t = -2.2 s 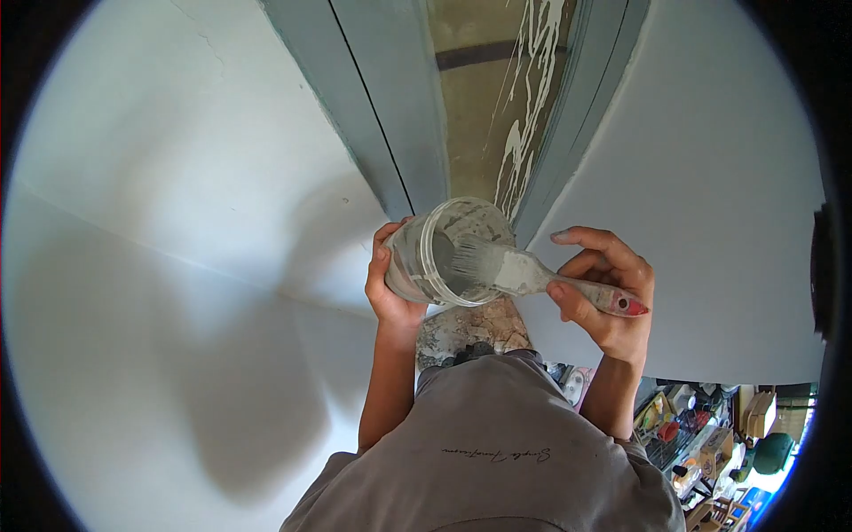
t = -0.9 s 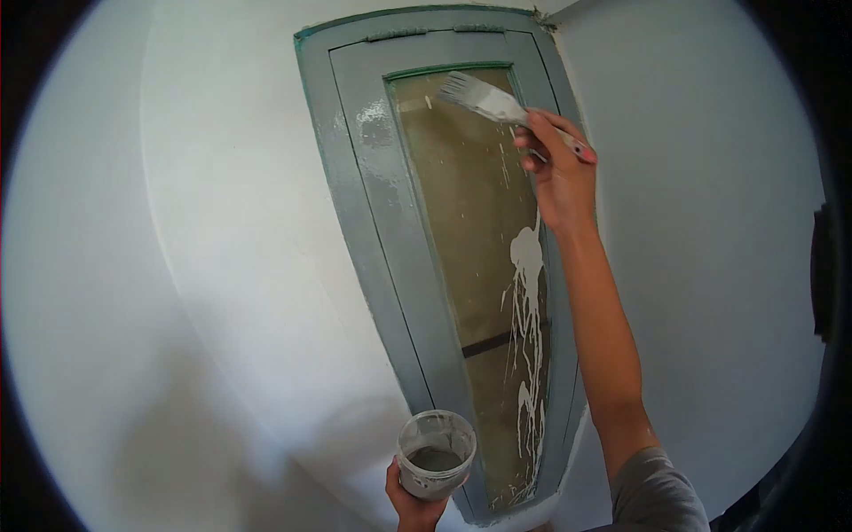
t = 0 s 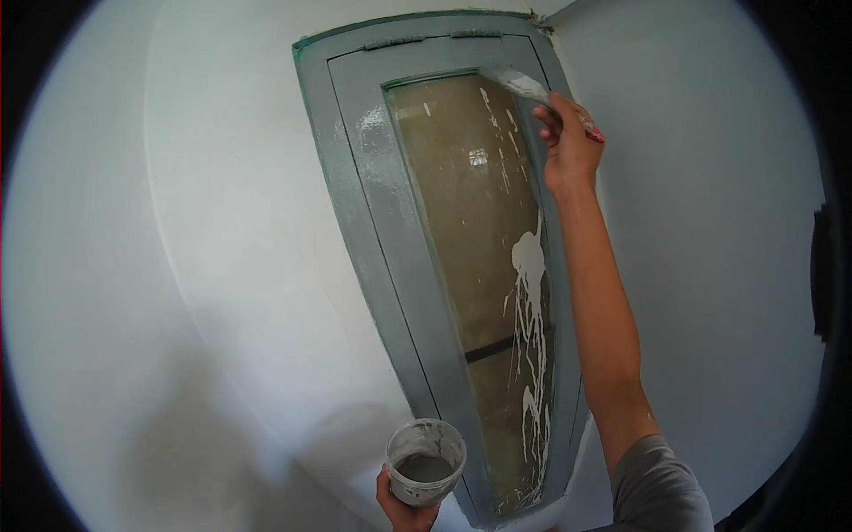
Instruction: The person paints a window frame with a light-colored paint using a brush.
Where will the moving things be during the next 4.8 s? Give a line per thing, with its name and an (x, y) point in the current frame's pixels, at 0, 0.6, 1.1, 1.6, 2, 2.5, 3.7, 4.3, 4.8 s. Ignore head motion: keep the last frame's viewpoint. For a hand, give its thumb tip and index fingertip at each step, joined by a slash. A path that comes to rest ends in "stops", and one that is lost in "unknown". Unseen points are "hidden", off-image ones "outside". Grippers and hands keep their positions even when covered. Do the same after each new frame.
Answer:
paintbrush with red-tipped handle: (546, 97) (559, 94) (544, 92) (559, 92) (553, 82) (517, 102) (446, 116) (451, 61) (443, 65)
clear plastic jar of gray paint: (425, 463) (423, 460) (425, 460) (421, 459) (424, 459) (408, 469) (402, 474) stops
left hand: (384, 467)/(408, 450) (378, 465)/(405, 446) (384, 463)/(411, 443) (381, 463)/(407, 442) (383, 462)/(411, 443) (368, 474)/(393, 453) (365, 483)/(389, 458) (363, 486)/(381, 468) (365, 482)/(382, 464)
right hand: (550, 96)/(552, 96) (565, 91)/(567, 95) (549, 87)/(551, 91) (563, 81)/(566, 87) (554, 72)/(555, 75) (516, 92)/(513, 97) (441, 107)/(441, 113) (452, 47)/(458, 51) (451, 40)/(457, 47)

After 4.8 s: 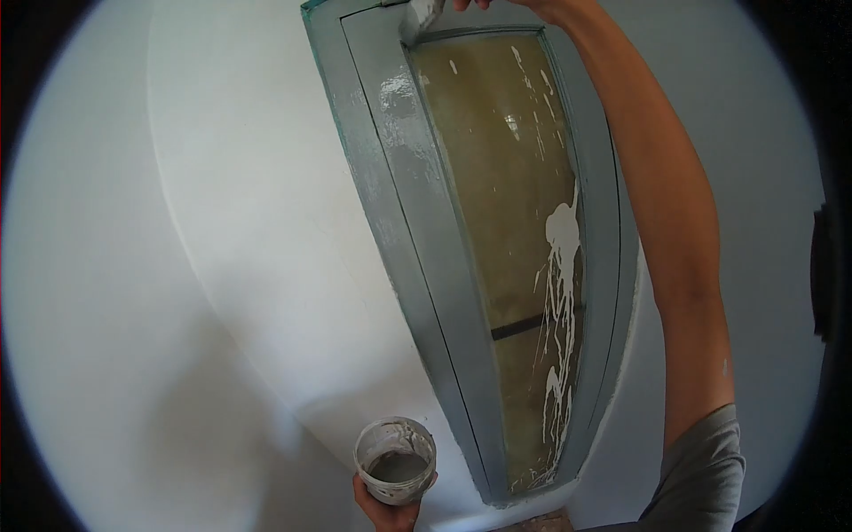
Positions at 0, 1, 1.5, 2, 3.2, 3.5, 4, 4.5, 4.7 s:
paintbrush with red-tipped handle: (429, 8) (523, 215) (531, 355) (567, 445) (567, 14) (530, 3) (564, 112) (598, 418) (584, 499)
clear plastic jar of gray paint: (395, 460) (404, 457) (409, 454) (427, 462) (489, 467) (480, 462) (467, 458) (463, 459) (475, 459)
left hand: (357, 468)/(378, 450) (366, 457)/(399, 435) (383, 453)/(405, 433) (399, 456)/(428, 435) (445, 446)/(470, 439) (439, 440)/(463, 433) (429, 434)/(454, 428) (424, 434)/(449, 427) (440, 436)/(466, 435)
right hand: outside (522, 215)/(522, 208) (530, 361)/(531, 352) (568, 443)/(567, 441) (561, 6)/(567, 7) (519, 3)/outside (560, 115)/(562, 106) (594, 420)/(601, 417) (582, 493)/(588, 494)

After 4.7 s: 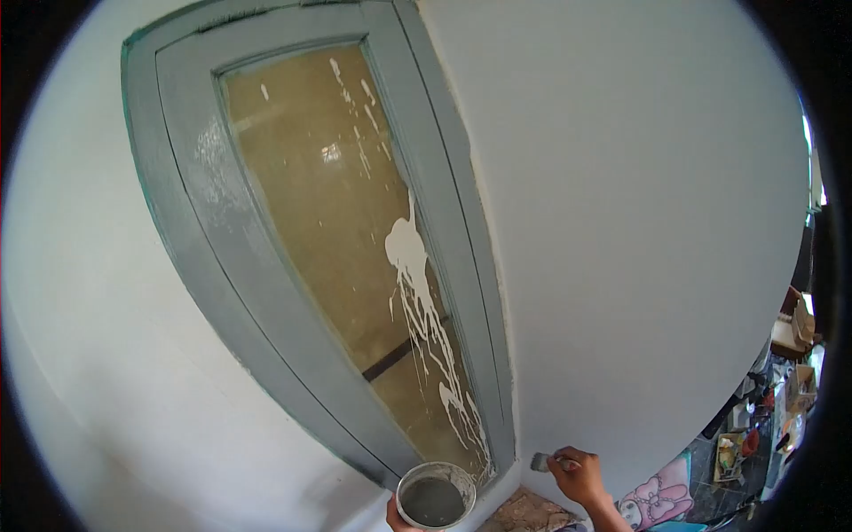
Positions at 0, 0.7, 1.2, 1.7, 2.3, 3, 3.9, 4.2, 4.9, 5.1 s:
paintbrush with red-tipped handle: (556, 463) (576, 421) (582, 428) (576, 439) (580, 437) (575, 438) (573, 434) (572, 443) (558, 504) (554, 496)
clear plastic jar of gray paint: (435, 497) (420, 481) (429, 495) (453, 530) outside outside outside outside outside outside
left hand: (390, 499)/(411, 484) (381, 501)/(403, 483) (385, 507)/(403, 484) outside/(419, 520) outside outside outside outside (433, 519)/(452, 511) (429, 524)/(446, 514)
right hand: (552, 460)/(557, 458) (581, 419)/(576, 423) (584, 417)/(577, 416) (577, 426)/(572, 432) (580, 426)/(576, 431) (579, 424)/(573, 430) (581, 420)/(574, 426) (579, 431)/(574, 436) (565, 498)/(562, 500) (559, 488)/(557, 490)

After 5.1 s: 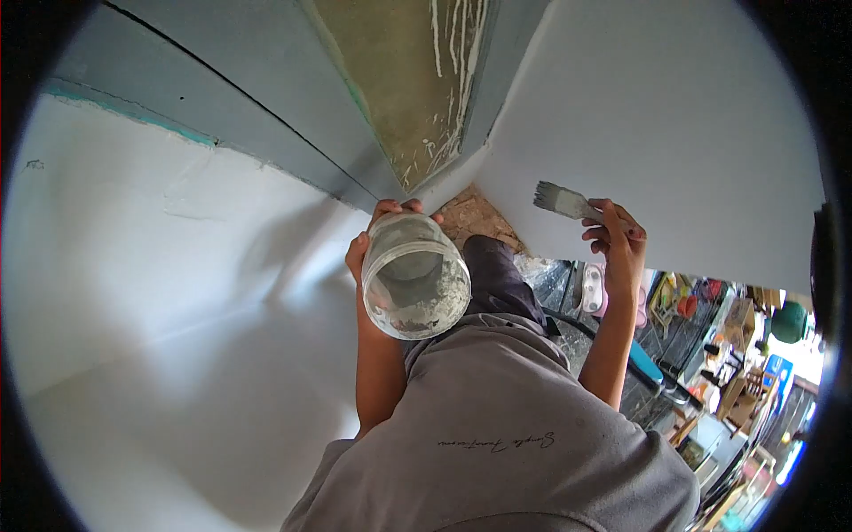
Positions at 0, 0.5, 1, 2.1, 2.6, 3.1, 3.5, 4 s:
paintbrush with red-tipped handle: (590, 213) (541, 168) (524, 188) (484, 215) (492, 234) (503, 264) (490, 267) (467, 264)
clear plastic jar of gray paint: (414, 275) (447, 291) (430, 316) (425, 265) (434, 262) (440, 269) (435, 270) (427, 265)
left hand: (362, 237)/(396, 213) (398, 276)/(412, 243) (378, 309)/(390, 276) (407, 262)/(416, 246) (408, 265)/(416, 253) (416, 276)/(426, 263) (412, 274)/(414, 258) (403, 272)/(401, 256)
right hand: (607, 202)/(592, 203) (544, 156)/(536, 163) (527, 176)/(520, 181) (495, 207)/(489, 209) (509, 228)/(496, 225) (519, 260)/(506, 258) (497, 266)/(490, 263) (470, 267)/(467, 262)

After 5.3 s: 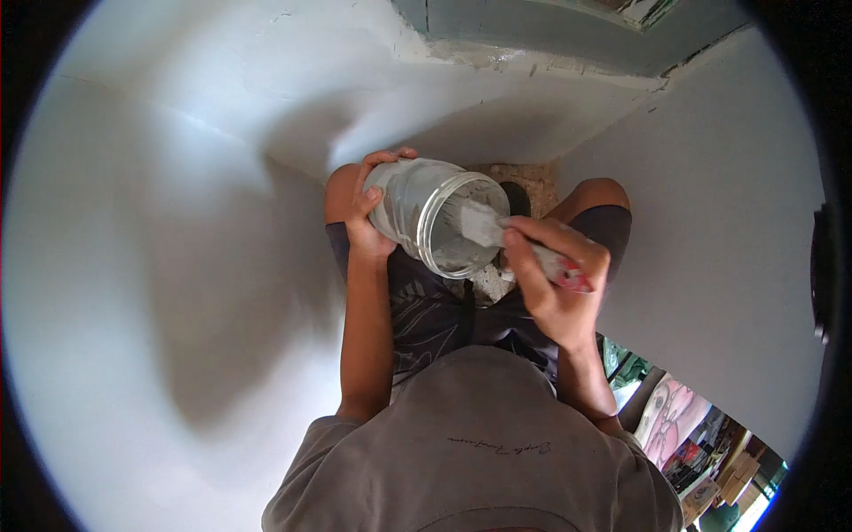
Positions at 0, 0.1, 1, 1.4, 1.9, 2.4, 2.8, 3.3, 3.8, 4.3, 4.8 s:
paintbrush with red-tipped handle: (513, 239) (535, 235) (640, 218) (704, 162) hidden hidden hidden (692, 20) (654, 29) (657, 32) (638, 40)
clear plastic jar of gray paint: (437, 215) (435, 211) (560, 151) (536, 134) (525, 136) (523, 137) (519, 139) (511, 131) (488, 117) (481, 120) (480, 121)
left hand: (373, 193)/(394, 157) (371, 189)/(391, 154) (512, 111)/(542, 117) (487, 102)/(515, 105) (470, 99)/(503, 100) (468, 99)/(498, 98) (466, 102)/(495, 99) (456, 94)/(490, 93) (423, 81)/(469, 76) (412, 87)/(459, 78) (410, 87)/(459, 80)
right hand: (512, 240)/(513, 225) (554, 233)/(545, 221) (677, 245)/(645, 222) (728, 182)/(703, 185) unknown

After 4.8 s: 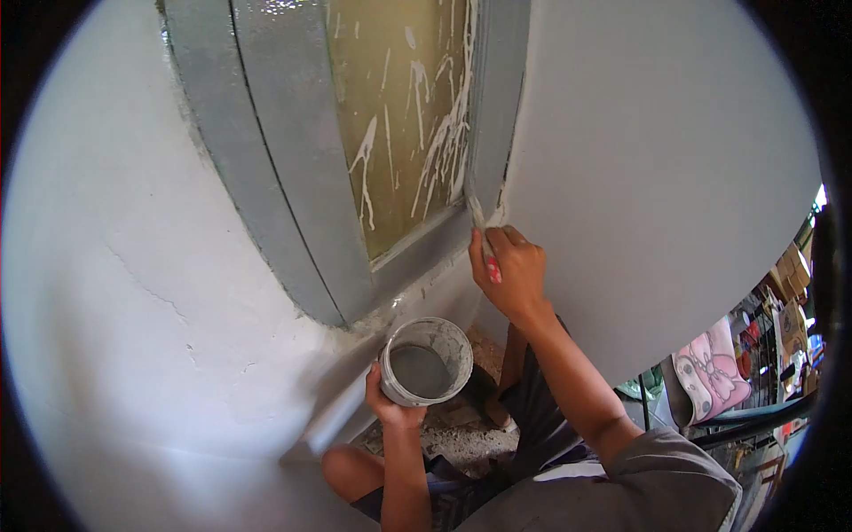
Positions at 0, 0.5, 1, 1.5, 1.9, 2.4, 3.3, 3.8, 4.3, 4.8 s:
paintbrush with red-tipped handle: (481, 233) (496, 234) (512, 226) (521, 228) (532, 185) (540, 163) (505, 215) (497, 205) (501, 172) (496, 184)
clear plastic jar of gray paint: (425, 362) (427, 360) (443, 360) (443, 376) (434, 379) (441, 376) (443, 386) stops
left hand: (365, 370)/(390, 342) (372, 365)/(392, 342) (385, 358)/(410, 334) (400, 358)/(432, 340) (392, 367)/(423, 352) (399, 361)/(428, 346) (390, 368)/(420, 347) (391, 367)/(415, 347) (390, 364)/(414, 349) (391, 367)/(419, 344)
right hand: (477, 233)/(488, 241) (490, 232)/(500, 239) (512, 227)/(517, 232) (520, 231)/(524, 235) (531, 189)/(533, 191) (540, 166)/(540, 176) (501, 213)/(508, 220) (492, 197)/(502, 212) (495, 170)/(503, 182) (491, 177)/(506, 197)

